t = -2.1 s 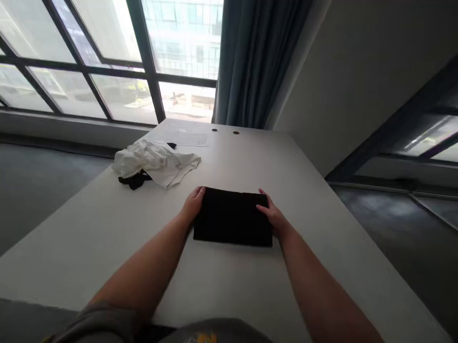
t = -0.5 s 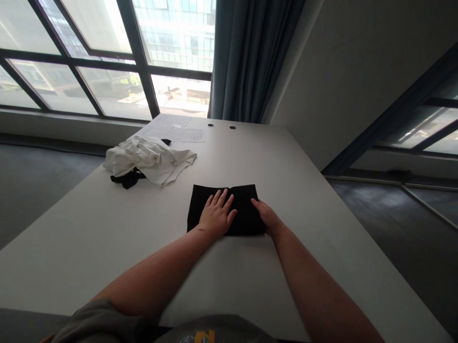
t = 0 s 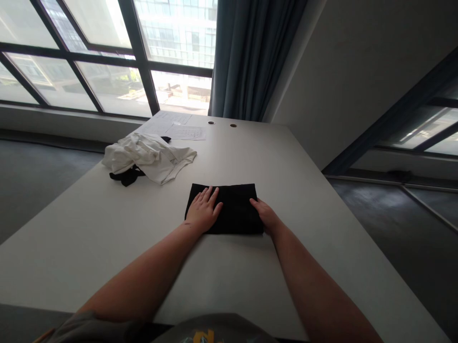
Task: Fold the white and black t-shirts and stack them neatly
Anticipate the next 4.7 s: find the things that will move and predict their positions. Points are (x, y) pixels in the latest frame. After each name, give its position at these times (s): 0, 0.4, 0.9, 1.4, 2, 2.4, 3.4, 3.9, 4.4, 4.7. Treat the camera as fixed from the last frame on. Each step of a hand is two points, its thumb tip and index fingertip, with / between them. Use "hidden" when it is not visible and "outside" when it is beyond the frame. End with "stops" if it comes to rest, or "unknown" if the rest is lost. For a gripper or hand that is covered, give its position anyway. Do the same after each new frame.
folded black t-shirt: (225, 209) (226, 209) (226, 209) (225, 210) (250, 196) (284, 169) (306, 170) (306, 171) (305, 166) (303, 161)
left hand: (222, 204)/(221, 190) (213, 198)/(211, 186) (203, 189)/(204, 180) (209, 195)/(208, 184) (209, 192)/(210, 185) (212, 195)/(213, 191) (212, 195)/(213, 193) (212, 199)/(214, 196) stops
right hand: (249, 199)/(244, 197) (248, 200)/(251, 186) (251, 201)/(250, 191) (247, 206)/(245, 194) (268, 186)/(266, 184) (304, 176)/(303, 173) (307, 186)/(314, 181) (304, 191)/(312, 190) (303, 183)/(306, 187) (301, 177)/(304, 180)

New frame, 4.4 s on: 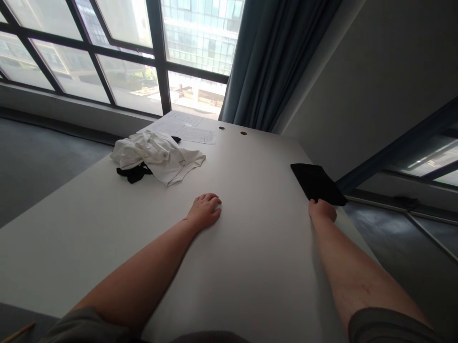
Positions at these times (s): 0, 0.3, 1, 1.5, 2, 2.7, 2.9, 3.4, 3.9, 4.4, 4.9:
folded black t-shirt: (317, 183) (315, 178) (314, 173) stops
white t-shirt: (157, 156) (157, 156) (157, 156) (157, 156) (157, 156) (159, 156) (161, 154) (165, 152) (176, 164) stops
left hand: (219, 210)/(222, 204) (220, 209)/(223, 203) (221, 207)/(224, 203) (221, 207)/(224, 203) (219, 207)/(223, 202) (174, 170)/(166, 156) (174, 166)/(164, 154) (186, 171)/(183, 157) (207, 189)/(205, 172) (198, 186)/(197, 183) (207, 192)/(207, 192)
right hand: (313, 200)/(315, 205) (310, 193)/(313, 197) (309, 190)/(313, 185) (304, 192)/(312, 189) (264, 198)/(263, 192) (234, 220)/(229, 211) (235, 220)/(230, 212) (235, 220)/(230, 213) (237, 216)/(232, 213) stops

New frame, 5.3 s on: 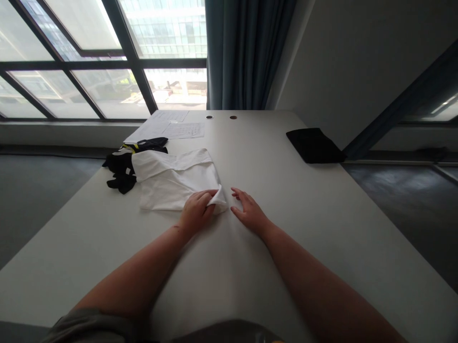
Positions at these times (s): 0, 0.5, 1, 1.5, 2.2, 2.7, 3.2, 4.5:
white t-shirt: (179, 180) (183, 187) (183, 188) (186, 187) (186, 187) (185, 187) (186, 187) (194, 191)
left hand: (213, 203)/(218, 202) (211, 196)/(206, 204) (203, 193)/(200, 201) (214, 202)/(210, 203) (213, 203)/(207, 210) (211, 200)/(204, 208) (211, 200)/(204, 208) (223, 221)/(228, 196)
right hand: (233, 208)/(229, 190) (228, 211)/(226, 213) (223, 219)/(223, 219) (232, 201)/(235, 207) (227, 215)/(231, 218) (226, 222)/(227, 219) (232, 218)/(225, 215) (245, 192)/(240, 191)

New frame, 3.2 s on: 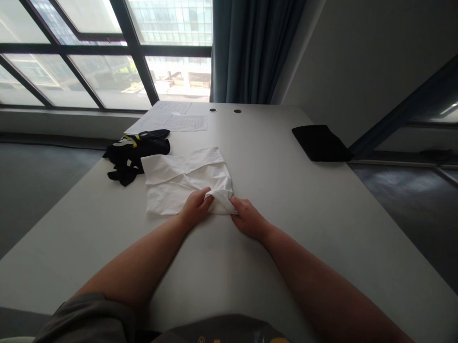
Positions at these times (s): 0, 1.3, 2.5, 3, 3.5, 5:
white t-shirt: (189, 181) (197, 185) (207, 188) (213, 191) stops
left hand: (214, 195)/(208, 203) (226, 217)/(231, 192) (223, 204)/(219, 206) (210, 191)/(210, 182) (210, 194)/(212, 182) (205, 190)/(205, 189)
right hand: (235, 214)/(228, 210) (250, 188)/(244, 187) (261, 191)/(266, 196) (268, 184)/(267, 176) (254, 198)/(251, 181) (261, 190)/(260, 178)

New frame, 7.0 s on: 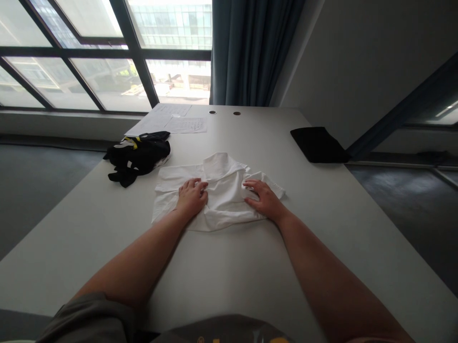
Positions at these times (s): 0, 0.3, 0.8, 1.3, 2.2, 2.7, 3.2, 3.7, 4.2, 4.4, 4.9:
white t-shirt: (216, 192) (216, 192) (215, 191) (217, 192) (226, 196) (237, 239) (229, 240) (225, 241) stops
left hand: (205, 192)/(207, 185) (204, 192)/(204, 179) (205, 193)/(205, 180) (205, 193)/(203, 178) (209, 194)/(205, 198) (235, 240)/(237, 245) (217, 196)/(224, 189) (213, 190)/(218, 185) (211, 190)/(212, 193) (211, 188)/(209, 197) (208, 188)/(213, 193)
right hand: (247, 198)/(242, 186) (250, 195)/(244, 186) (271, 182)/(272, 175) (250, 195)/(244, 186) (267, 188)/(263, 184) (259, 188)/(257, 186) (257, 200)/(244, 191) (249, 207)/(234, 203) (242, 202)/(234, 195) (242, 199)/(236, 191) (248, 193)/(251, 177)

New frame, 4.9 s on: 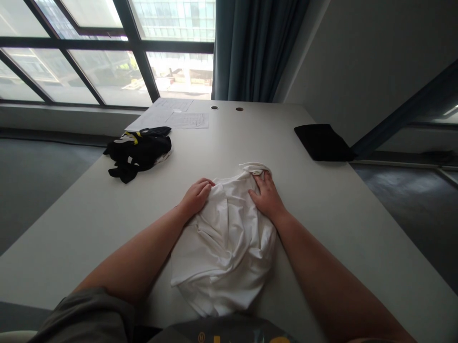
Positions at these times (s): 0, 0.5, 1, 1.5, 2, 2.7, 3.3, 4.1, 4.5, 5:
white t-shirt: (227, 240) (227, 240) (227, 240) (227, 238) (226, 231) (229, 228) (229, 229) (228, 227) (230, 228) (234, 224)
left hand: (210, 185)/(215, 190) (211, 185)/(207, 192) (209, 184)/(208, 188) (208, 183)/(204, 184) (191, 174)/(185, 175) (212, 191)/(217, 187) (200, 176)/(206, 177) (220, 212)/(222, 205) (220, 204)/(218, 198) (210, 197)/(206, 198)
right hand: (250, 190)/(253, 174) (258, 187)/(259, 173) (261, 186)/(258, 181) (269, 182)/(267, 178) (281, 179)/(280, 177) (251, 195)/(244, 186) (252, 194)/(248, 192) (243, 197)/(239, 193) (246, 197)/(246, 196) (259, 188)/(261, 189)

